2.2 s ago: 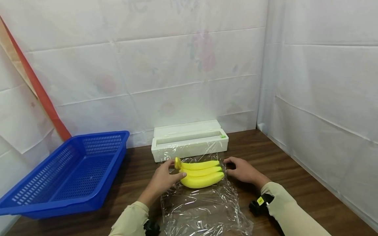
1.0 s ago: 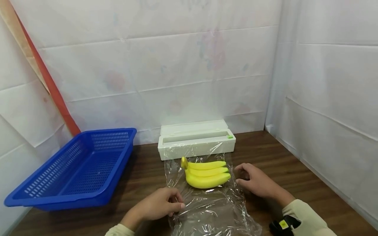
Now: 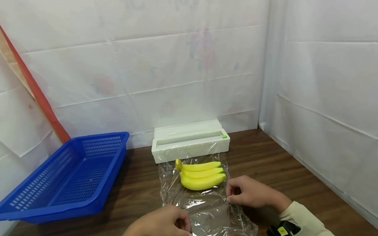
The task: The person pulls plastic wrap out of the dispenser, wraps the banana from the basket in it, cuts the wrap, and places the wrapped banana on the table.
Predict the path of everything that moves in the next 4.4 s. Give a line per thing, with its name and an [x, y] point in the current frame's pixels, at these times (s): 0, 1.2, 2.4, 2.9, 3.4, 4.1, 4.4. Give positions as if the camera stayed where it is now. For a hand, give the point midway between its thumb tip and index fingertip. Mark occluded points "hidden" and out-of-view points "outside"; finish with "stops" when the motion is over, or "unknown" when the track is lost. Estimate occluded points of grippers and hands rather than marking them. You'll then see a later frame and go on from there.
clear plastic wrap sheet: [201, 197] [201, 195] [200, 187] [201, 183] [200, 181] [199, 178] hidden
left hand: outside outside [168, 195] [164, 199] [160, 183] [161, 177] unknown
right hand: [223, 202] [235, 227] [226, 179] [226, 172] [226, 168] [222, 165] unknown

